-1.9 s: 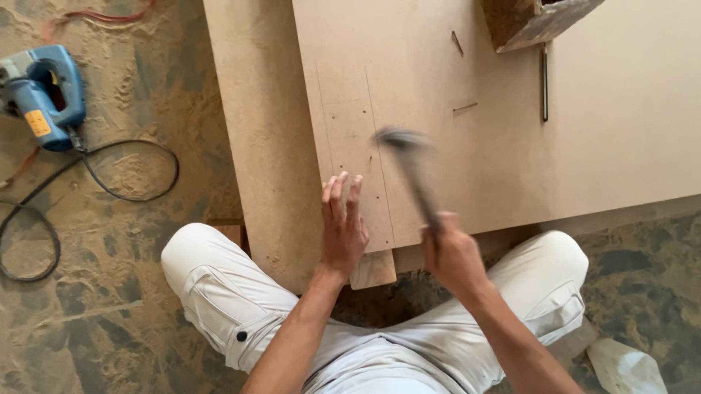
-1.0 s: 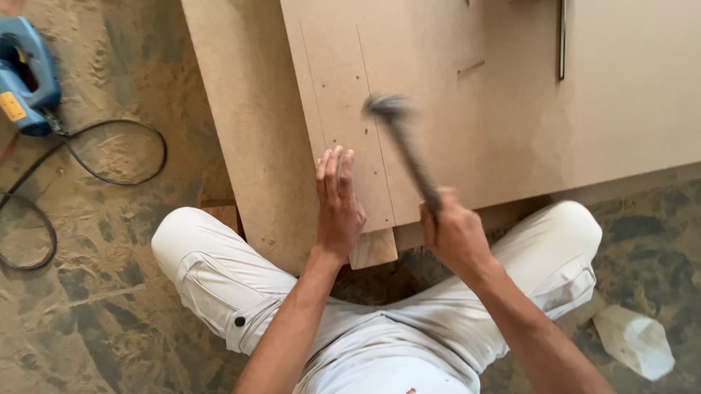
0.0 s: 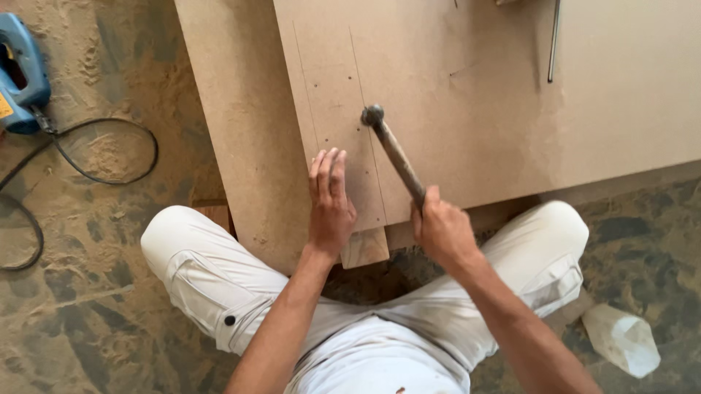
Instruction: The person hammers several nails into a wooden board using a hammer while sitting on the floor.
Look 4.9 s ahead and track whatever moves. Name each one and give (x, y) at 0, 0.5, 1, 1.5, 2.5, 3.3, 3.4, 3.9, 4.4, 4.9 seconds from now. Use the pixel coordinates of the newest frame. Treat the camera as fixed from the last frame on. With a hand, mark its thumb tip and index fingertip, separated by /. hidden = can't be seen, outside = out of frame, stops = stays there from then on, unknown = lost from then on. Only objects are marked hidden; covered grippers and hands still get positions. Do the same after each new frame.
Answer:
ball-peen hammer with wooden handle: (398, 159) (438, 151) stops
metal nail: (461, 70) (461, 70) (444, 55) (365, 208) (373, 210) (375, 181) (375, 182) (391, 198) (489, 86) (477, 69)
metal nail: (456, 3) (456, 3) (456, 3) (456, 3) (456, 3) (456, 3) (456, 3) (456, 3) (456, 3) outside
left hand: (338, 188)/(340, 152) (342, 183)/(344, 148) (334, 174)/(341, 134) (339, 160)/(342, 136) (369, 184)/(358, 174) (370, 182)/(358, 166) (371, 181)/(356, 165) (384, 200)/(381, 192) (483, 86)/(486, 81) (391, 92)/(386, 64)
right hand: (415, 197)/(427, 195) (459, 113)/(462, 108) (453, 59)/(454, 45) (367, 194)/(362, 188) (376, 192)/(377, 193) (396, 197)/(395, 195) (399, 199)/(397, 199) (406, 208)/(408, 201) (521, 83)/(523, 66) outside

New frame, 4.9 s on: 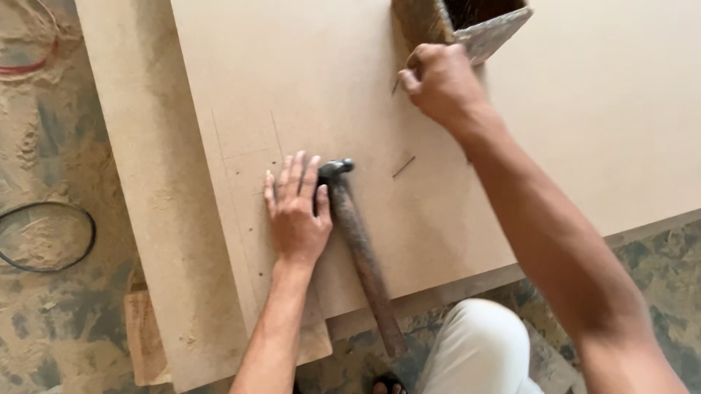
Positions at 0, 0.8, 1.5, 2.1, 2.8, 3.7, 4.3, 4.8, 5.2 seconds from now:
ball-peen hammer with wooden handle: (358, 246) (358, 246) (358, 246) (379, 249) (332, 182) (329, 191) (332, 181) (339, 167) (332, 173)
metal nail: (395, 84) (368, 114) (261, 198) (256, 156) (254, 163) stops
left hand: (320, 186)/(310, 159) (319, 180)/(316, 164) (280, 200)/(276, 193) (269, 158)/(266, 155) (268, 164)/(265, 158) stops
right hand: (407, 72)/(417, 63) (387, 119)/(387, 116) (371, 251)/(386, 219) (393, 302)/(374, 295) (382, 256)/(398, 257) (383, 252)/(396, 251) (384, 253)/(400, 251) (386, 261)/(399, 253) (375, 248)/(388, 244)

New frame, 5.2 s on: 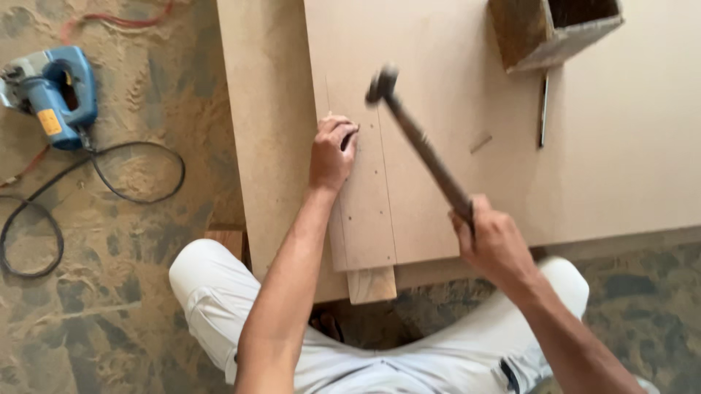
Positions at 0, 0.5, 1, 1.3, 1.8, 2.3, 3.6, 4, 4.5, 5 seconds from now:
ball-peen hammer with wooden handle: (422, 144) (415, 160) (436, 131) (408, 170) (426, 160) (406, 167) (408, 168) (401, 183) (404, 166) (400, 164)
left hand: (355, 135)/(354, 129) (380, 223)/(382, 205) stops
right hand: (455, 214)/(464, 213) (453, 218)/(464, 218) (465, 217)/(474, 215) (444, 222)/(459, 225) (452, 229)/(458, 224) (438, 232)/(447, 229) (435, 235)/(443, 232) (439, 233)/(446, 237) (433, 226)/(444, 223) (429, 229)/(438, 223)

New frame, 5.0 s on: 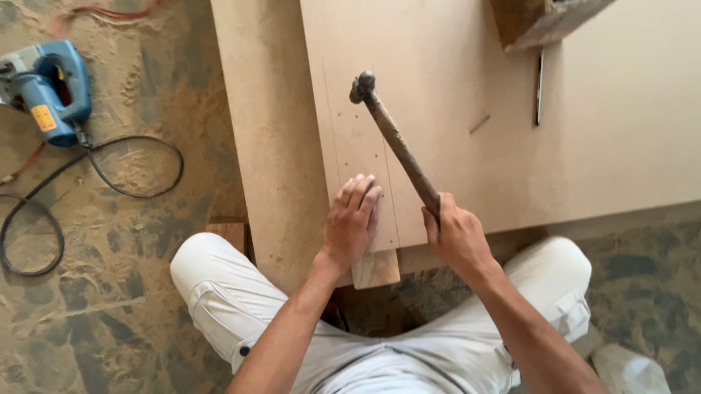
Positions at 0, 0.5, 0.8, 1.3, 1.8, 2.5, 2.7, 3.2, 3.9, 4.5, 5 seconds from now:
ball-peen hammer with wooden handle: (396, 144) (405, 147) (419, 162) (432, 155) (432, 155) (432, 155) (432, 155) (432, 155) (422, 148) (460, 224) (452, 242)
metal nail: hidden hidden hidden hidden hidden (459, 150) (466, 146) (418, 211) (373, 217) (373, 215) (370, 210)
left hand: (378, 204)/(378, 187) (372, 207)/(376, 186) (375, 202)/(376, 182) (378, 197)/(379, 171) (380, 197)/(381, 171) (382, 179)/(382, 154) (382, 179)/(382, 156) (408, 220)/(410, 206) (371, 221)/(370, 215) (370, 217)/(371, 211) (369, 213)/(369, 207)
right hand: (426, 211)/(435, 205) (434, 208)/(448, 208) (437, 199)/(444, 205) outside outside (466, 157)/(465, 156) (471, 152)/(469, 153) (430, 212)/(424, 202) (426, 188)/(441, 160) (452, 269)/(455, 260) (460, 285)/(462, 273)

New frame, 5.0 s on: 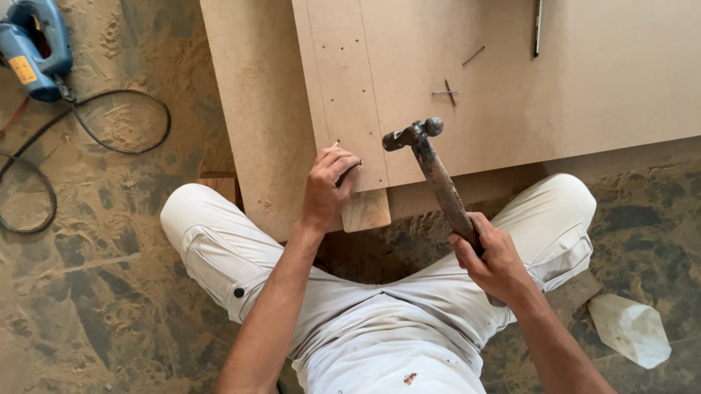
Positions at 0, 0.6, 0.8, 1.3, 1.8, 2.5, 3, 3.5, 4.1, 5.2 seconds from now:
ball-peen hammer with wooden handle: (444, 192) (426, 185) (419, 187) (431, 184) (421, 169) (433, 173) (432, 176) (412, 181) (412, 180) (554, 178)
left hand: (358, 167)/(358, 160) (361, 172)/(360, 165) (361, 174)/(359, 166) (361, 175)/(358, 168) (362, 169)/(359, 165) (327, 199)/(299, 181) (329, 198)/(302, 179) (329, 199)/(303, 178) (328, 200)/(304, 180) (333, 204)/(306, 185)
right hand: (453, 237)/(456, 227) (460, 239)/(467, 224) (456, 236)/(465, 232) (463, 242)/(472, 229) (453, 223)/(461, 211) (462, 219)/(466, 205) (460, 232)/(466, 220) (453, 225)/(461, 233) (455, 236)/(463, 235) (502, 250)/(504, 238)

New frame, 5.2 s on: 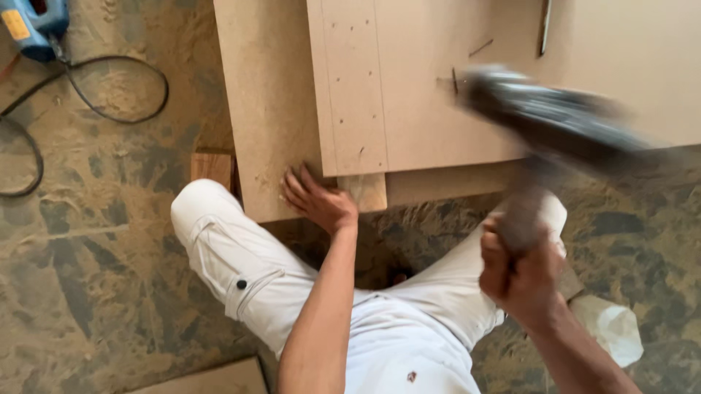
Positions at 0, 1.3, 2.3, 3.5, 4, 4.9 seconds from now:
ball-peen hammer with wooden handle: (537, 170) (448, 141) (563, 168) (389, 176) (392, 174) (448, 176)
right hand: (483, 234)/(485, 223) (459, 222)/(465, 212) (475, 233)/(478, 227) (420, 214)/(427, 218) (418, 216)/(428, 207) (426, 220)/(435, 215)

